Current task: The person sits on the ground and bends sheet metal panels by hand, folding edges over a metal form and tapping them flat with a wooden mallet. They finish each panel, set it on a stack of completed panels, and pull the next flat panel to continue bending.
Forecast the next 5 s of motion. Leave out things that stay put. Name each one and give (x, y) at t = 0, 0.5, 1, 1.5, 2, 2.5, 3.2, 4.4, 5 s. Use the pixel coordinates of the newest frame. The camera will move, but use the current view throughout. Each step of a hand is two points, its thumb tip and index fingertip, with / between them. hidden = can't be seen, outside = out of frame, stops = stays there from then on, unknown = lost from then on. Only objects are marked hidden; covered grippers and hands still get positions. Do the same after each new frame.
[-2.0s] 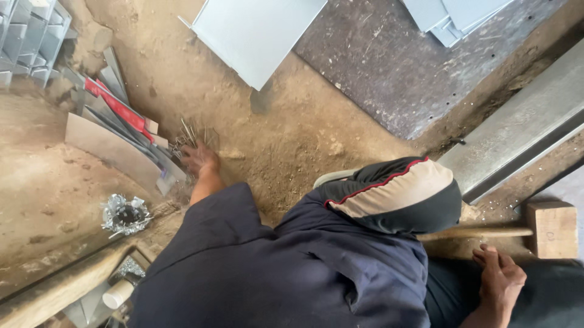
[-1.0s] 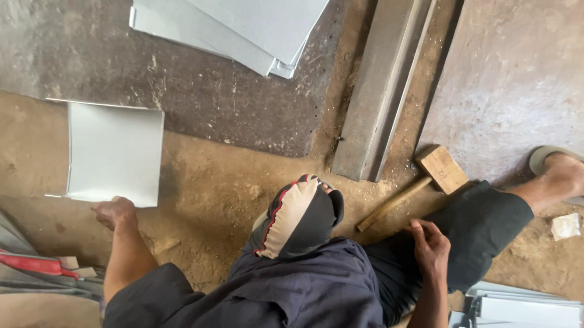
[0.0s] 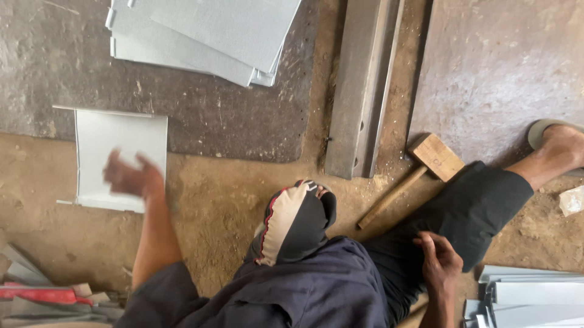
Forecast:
bent sheet metal panel: (120, 157) (116, 156) (116, 160) (124, 178) stops
sheet metal panel with hinge tabs: (233, 23) (233, 23) (233, 23) (233, 23) outside (263, 58) (329, 73) (310, 83) (310, 83)
left hand: (132, 154)/(104, 153) (135, 100)/(126, 107) (158, 209)/(153, 188) (191, 151)/(179, 139) (294, 60)/(293, 35) (281, 123)/(273, 121) (326, 131)/(333, 134) (358, 122)/(361, 78) (356, 127)/(366, 57)
right hand: (426, 236)/(422, 233) (427, 232)/(423, 230) (416, 218)/(416, 220) (417, 220)/(415, 220) (410, 219)/(406, 217) (362, 143)/(365, 136) (379, 138)/(380, 138) (375, 143)/(368, 147) (374, 147)/(368, 150)

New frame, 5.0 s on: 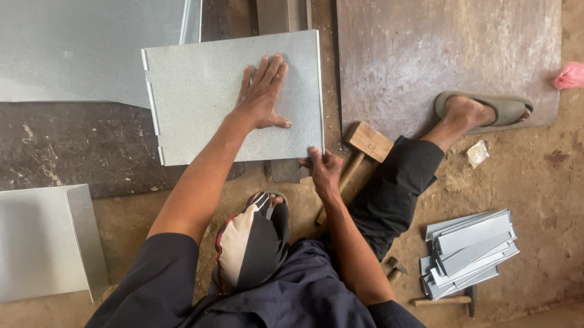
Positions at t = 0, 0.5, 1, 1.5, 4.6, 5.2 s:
sheet metal panel with hinge tabs: (234, 97) (235, 106) (236, 107) (234, 96) (225, 105) (224, 107)
wooden mallet: (363, 153) (363, 153) (363, 153) (363, 153) (321, 153) (342, 162)
left hand: (291, 130)/(285, 61) (291, 132)/(285, 67) (291, 131)/(284, 72) (289, 116)/(283, 65) (277, 116)/(309, 93) (277, 114)/(309, 91)
right hand: (312, 145)/(307, 149) (313, 148)/(308, 153) (314, 147)/(309, 153) (303, 85)/(299, 71) (325, 202)/(326, 211) (338, 207)/(329, 225)

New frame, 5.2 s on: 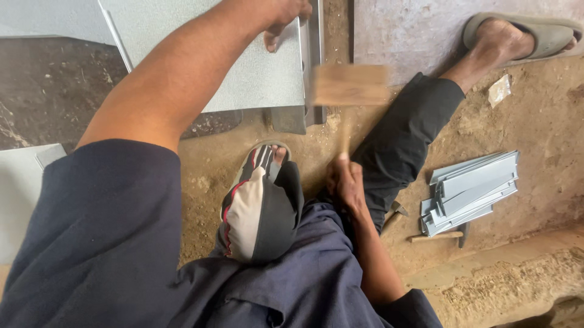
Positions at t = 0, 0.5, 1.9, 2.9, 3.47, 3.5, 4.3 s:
sheet metal panel with hinge tabs: (205, 36) (204, 37) (202, 27) (205, 29) (204, 29) (204, 30) (207, 23)
wooden mallet: (349, 103) (354, 91) (358, 42) (413, 1) outside outside outside
left hand: (272, 44)/(311, 11) (269, 45)/(306, 14) (308, 61)/(271, 5) (297, 36)/outside (300, 29)/outside (299, 29)/outside (310, 32)/outside
right hand: (344, 154)/(333, 173) (348, 144)/(338, 162) (351, 100)/(340, 117) (366, 61)/(349, 78) (365, 37)/(351, 58) (353, 39)/(344, 61) (335, 38)/(334, 60)

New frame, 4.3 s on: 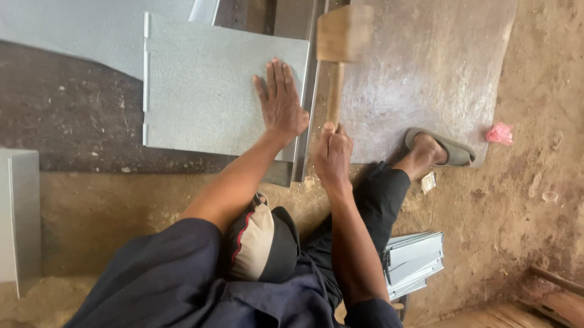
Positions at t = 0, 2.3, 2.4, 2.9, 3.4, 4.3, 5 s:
sheet metal panel with hinge tabs: (224, 88) (222, 94) (225, 87) (225, 86) (232, 93) (245, 105) (248, 84)
wooden mallet: (341, 58) (375, 165) (360, 161) (344, 164) stops
left hand: (302, 115)/(282, 66) (282, 104)/(311, 91) (285, 119)/(313, 119) (285, 136)/(293, 132) unknown
right hand: (326, 125)/(322, 139) (354, 200)/(338, 212) (342, 189)/(333, 198) (322, 198)/(328, 192) (321, 183)/(312, 180) (299, 164)/(291, 167) (298, 149)/(292, 153)

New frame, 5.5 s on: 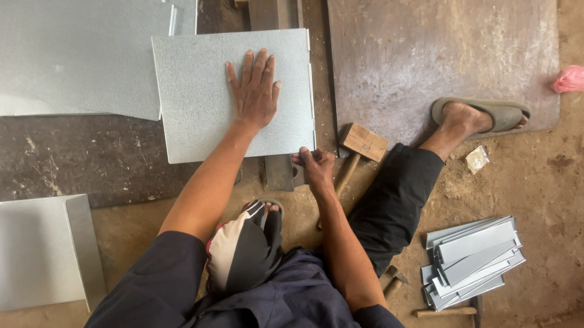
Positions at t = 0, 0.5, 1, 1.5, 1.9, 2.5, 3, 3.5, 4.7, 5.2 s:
sheet metal panel with hinge tabs: (235, 96) (235, 107) (234, 97) (226, 100) (225, 97) (224, 97) (221, 99) (226, 116) (223, 104) (223, 100)
wooden mallet: (359, 154) (359, 154) (359, 154) (359, 154) (359, 154) (358, 156) (330, 143) (336, 142) (361, 142) (346, 135)
left hand: (282, 82)/(273, 53) (278, 80)/(273, 59) (278, 86)/(270, 58) (275, 93)/(268, 68) (277, 88)/(271, 61) (254, 124)/(294, 94) (257, 121)/(288, 97) (258, 130)/(288, 105) (261, 122)/(293, 100) (259, 123)/(290, 101)
right hand: (302, 145)/(299, 150) (303, 150)/(299, 154) (295, 85)/(293, 67) (291, 88)/(293, 67) (304, 86)/(302, 70) (336, 181)/(346, 183) (336, 183)/(322, 200) (330, 188)/(323, 202) (340, 183)/(327, 193) (334, 177)/(324, 190)

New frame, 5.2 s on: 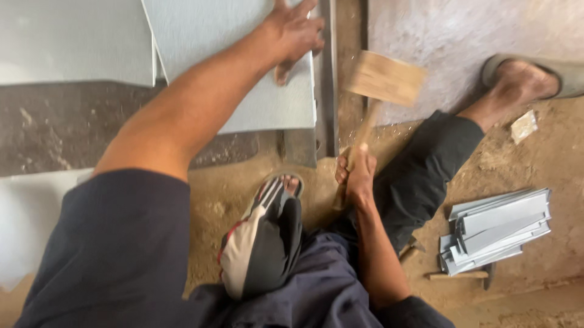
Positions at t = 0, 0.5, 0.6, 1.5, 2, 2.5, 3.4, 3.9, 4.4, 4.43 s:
wooden mallet: (378, 98) (388, 93) (396, 87) (354, 68) (368, 46) (415, 36) (353, 3) outside outside outside
left hand: (276, 84)/(312, 55) (279, 53)/(317, 19) (280, 56)/(318, 22) (279, 48)/(318, 16) (314, 65)/(278, 7) (313, 62)/(278, 9) (313, 61)/(281, 6) (316, 55)/(282, 2) stops
right hand: (359, 147)/(347, 161) (369, 142)/(352, 157) (370, 138)/(353, 153) (364, 119)/(351, 138) (364, 103)/(350, 120) (370, 92)/(356, 106) (368, 62)/(356, 83) (366, 67)/(357, 88) (344, 70)/(343, 95) (343, 72)/(343, 97)

